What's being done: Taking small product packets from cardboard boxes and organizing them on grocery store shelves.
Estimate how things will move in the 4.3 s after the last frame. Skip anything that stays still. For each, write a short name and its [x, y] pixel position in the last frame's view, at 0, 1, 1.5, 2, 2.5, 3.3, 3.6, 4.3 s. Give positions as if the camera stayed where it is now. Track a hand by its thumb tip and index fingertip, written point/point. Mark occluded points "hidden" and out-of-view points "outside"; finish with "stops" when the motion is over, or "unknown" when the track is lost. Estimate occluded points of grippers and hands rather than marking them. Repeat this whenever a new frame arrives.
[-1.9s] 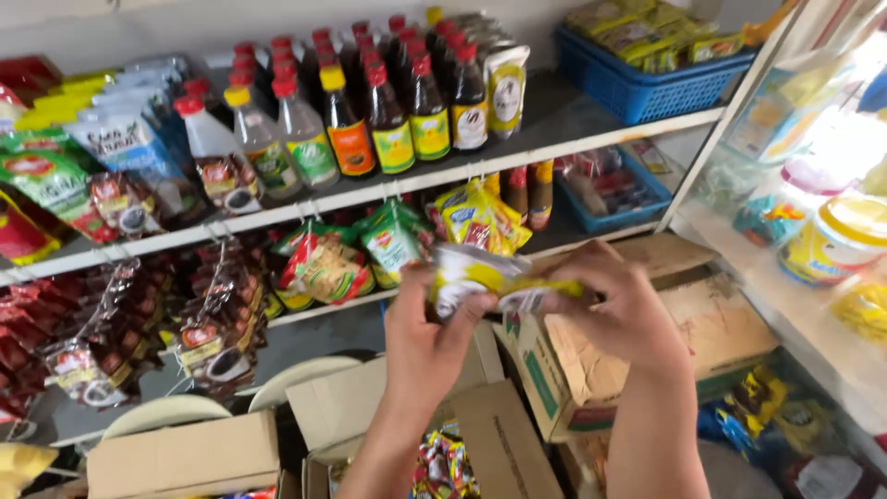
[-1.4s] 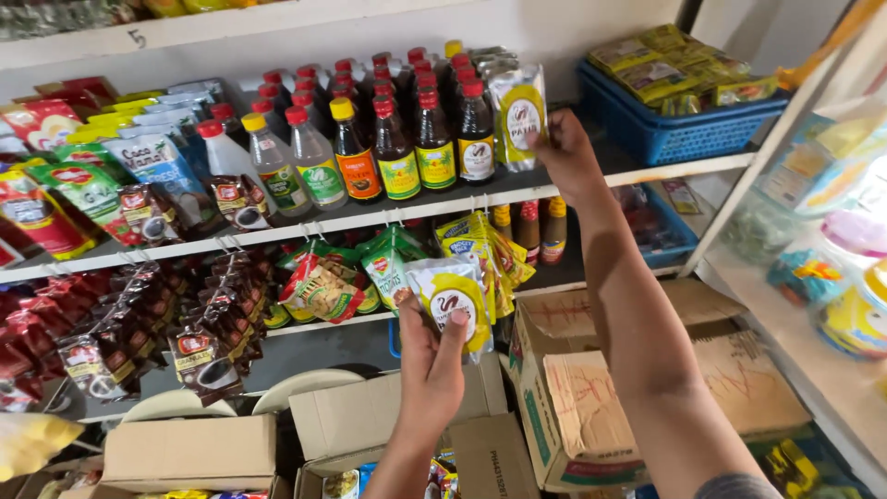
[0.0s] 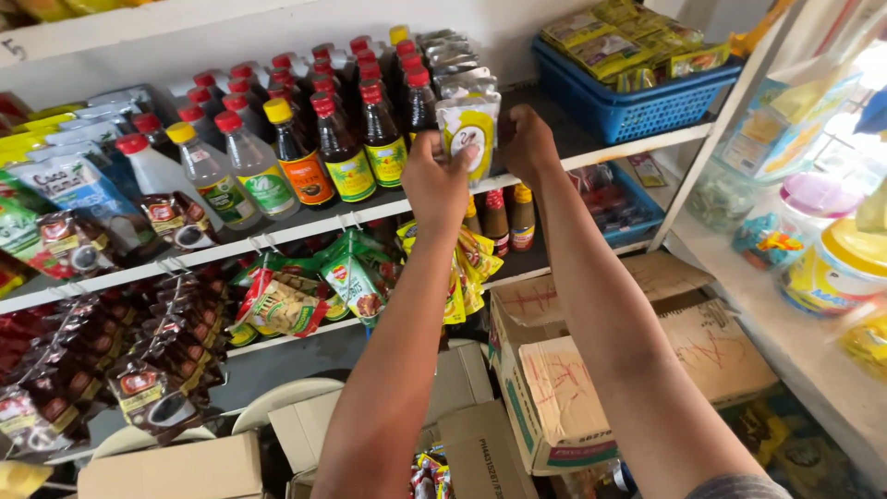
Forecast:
silver and yellow patis pouch: [468, 136] [486, 156] stops
left hand: [474, 149]/[453, 144] [459, 168]/[433, 147] outside/[343, 494] outside outside outside outside outside
right hand: [486, 150]/[495, 129] [500, 147]/[500, 125] [500, 394]/[506, 400] outside outside outside outside outside

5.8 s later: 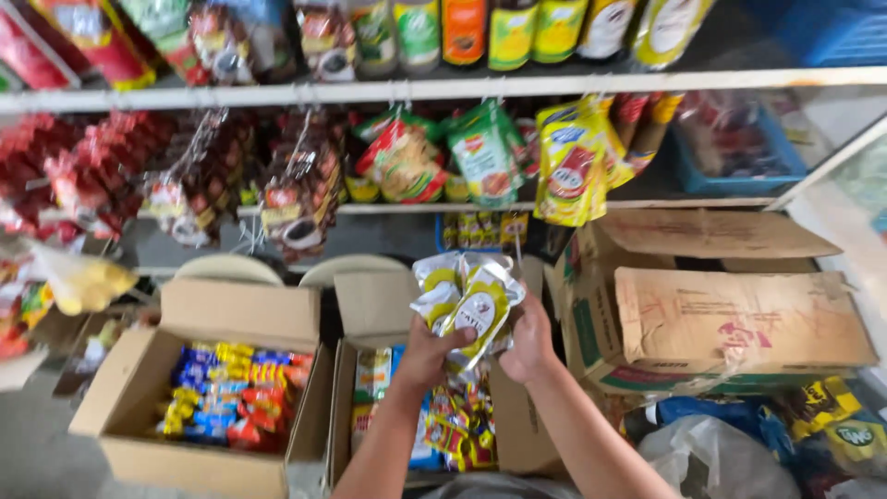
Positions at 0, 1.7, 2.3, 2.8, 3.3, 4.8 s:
silver and yellow patis pouch: [491, 284] outside [635, 1] outside outside outside
silver and yellow patis pouch: [474, 316] [623, 210] [650, 100] outside outside outside
silver and yellow patis pouch: hidden [560, 205] [570, 115] [581, 28] outside outside
silver and yellow patis pouch: [438, 288] [558, 163] [557, 66] outside outside outside
left hand: [474, 334]/[464, 292] [606, 227]/[589, 199] unknown
right hand: [522, 290]/[488, 280] outside outside [609, 30]/outside [627, 10]/outside [612, 26]/[634, 14]

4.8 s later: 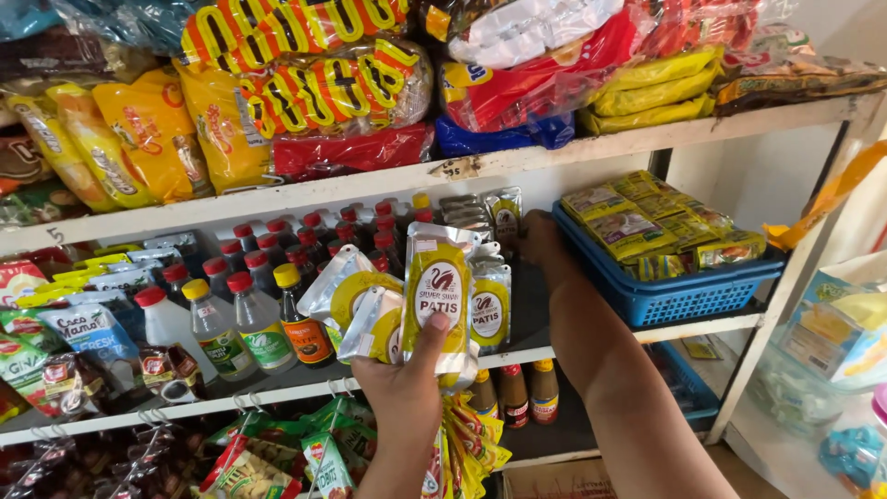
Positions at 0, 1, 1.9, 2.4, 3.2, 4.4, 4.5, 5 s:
silver and yellow patis pouch: [503, 216] [463, 229] hidden hidden hidden hidden hidden hidden
silver and yellow patis pouch: [439, 297] [557, 245] [489, 210] [505, 218] [472, 226] hidden hidden hidden
silver and yellow patis pouch: [380, 327] outside [393, 367] [399, 408] [350, 402] [503, 229] [502, 222] [502, 217]
silver and yellow patis pouch: [346, 291] [390, 295] [352, 275] [369, 292] [410, 257] [401, 300] [406, 293] [444, 302]
left hand: [441, 320]/[418, 304] [453, 328]/[430, 300] [390, 322]/[376, 298] [403, 338]/[389, 309] [456, 295]/[422, 258] [408, 317]/[399, 285] [414, 315]/[407, 285] [449, 321]/[439, 301]
right hand: [503, 243]/[520, 230] [571, 238]/[559, 226] [502, 249]/[510, 235] [496, 246]/[497, 230] [483, 361]/[486, 316] [529, 246]/[533, 240] [527, 246]/[528, 238] [523, 238]/[536, 220]

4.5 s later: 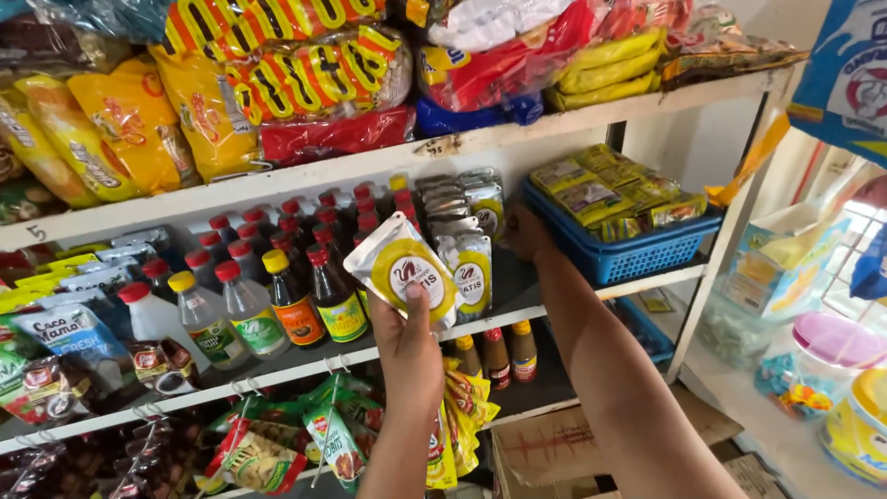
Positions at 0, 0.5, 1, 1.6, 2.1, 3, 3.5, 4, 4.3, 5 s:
silver and yellow patis pouch: [405, 273] [443, 276] [516, 249] [496, 197] [491, 196] hidden hidden hidden hidden hidden
left hand: [415, 293]/[403, 266] [450, 296]/[439, 278] [500, 291]/[464, 255] [503, 339]/[477, 298] [494, 376]/[471, 330] outside outside outside outside outside
right hand: [502, 232]/[503, 224] [499, 224]/[511, 206] [509, 278]/[505, 262] [505, 236]/[514, 217] [501, 242]/[504, 222] outside outside outside outside outside

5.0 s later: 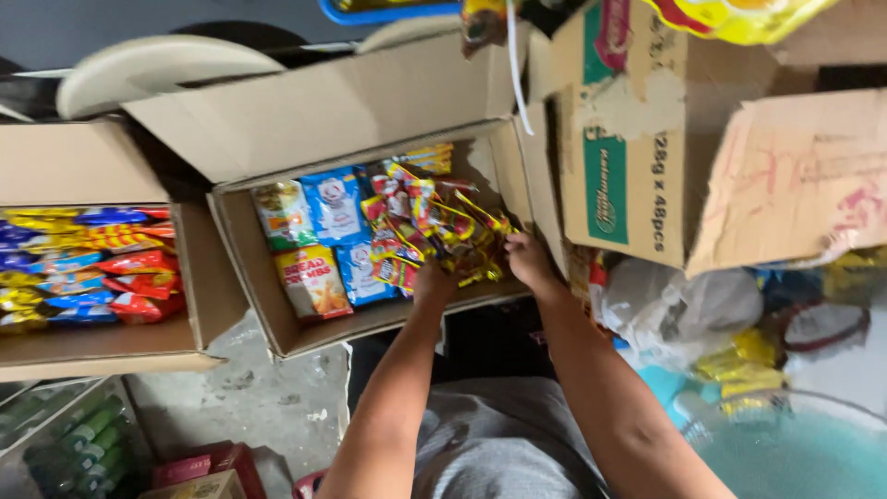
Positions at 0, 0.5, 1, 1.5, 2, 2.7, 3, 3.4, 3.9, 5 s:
red and yellow Datu Puti sachet: hidden hidden [429, 273] [392, 285] [378, 271] [280, 425] hidden hidden hidden hidden
red and yellow Datu Puti sachet: hidden hidden [398, 266] [391, 276] [389, 273] [313, 289] [328, 387] hidden hidden hidden
left hand: [469, 271]/[440, 260] [456, 285]/[445, 266] [430, 296]/[424, 284] [395, 288]/[382, 292] [408, 279]/[411, 275] [312, 311]/[302, 259] [308, 426]/[332, 349] unknown
right hand: [514, 250]/[506, 237] [478, 247]/[475, 258] [445, 256]/[439, 246] [412, 277]/[417, 252] [397, 280]/[399, 262] [349, 302]/[350, 256] [393, 405]/[374, 342] unknown

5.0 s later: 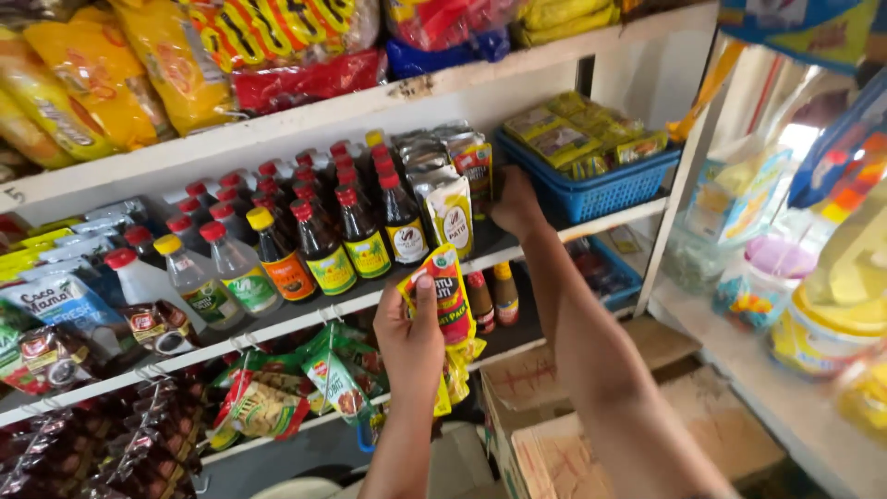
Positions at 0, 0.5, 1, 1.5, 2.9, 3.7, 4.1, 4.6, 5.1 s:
red and yellow Datu Puti sachet: [474, 173] [434, 187] [434, 187] hidden hidden hidden hidden hidden hidden
red and yellow Datu Puti sachet: [442, 297] [463, 258] [490, 169] [472, 194] hidden hidden hidden [488, 179] [488, 179]
red and yellow Datu Puti sachet: hidden hidden hidden hidden outside outside outside [451, 409] [526, 184]
red and yellow Datu Puti sachet: hidden hidden hidden hidden outside outside outside outside [466, 278]
left hand: [425, 284]/[433, 281] [436, 243]/[451, 241] [458, 260]/[429, 240] [446, 358]/[428, 327] outside outside outside outside [413, 266]/[416, 270]
right hand: [477, 210]/[492, 185] [461, 307]/[458, 251] [476, 202]/[480, 178] [477, 222]/[479, 200] outside outside outside [455, 449]/[453, 380] [527, 204]/[524, 168]

